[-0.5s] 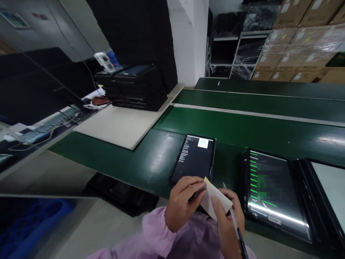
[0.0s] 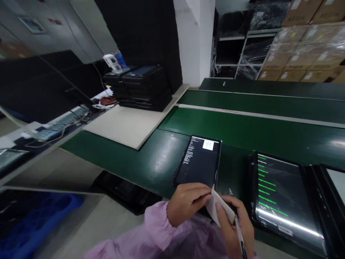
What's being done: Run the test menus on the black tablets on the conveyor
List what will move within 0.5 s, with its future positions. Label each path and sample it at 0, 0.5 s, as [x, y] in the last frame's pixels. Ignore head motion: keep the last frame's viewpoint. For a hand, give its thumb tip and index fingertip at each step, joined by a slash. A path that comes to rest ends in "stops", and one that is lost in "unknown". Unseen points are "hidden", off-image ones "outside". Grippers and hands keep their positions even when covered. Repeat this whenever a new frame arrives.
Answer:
black and white pen: [239, 232] [234, 223]
left hand: [210, 196]/[215, 194] [203, 191]/[205, 192]

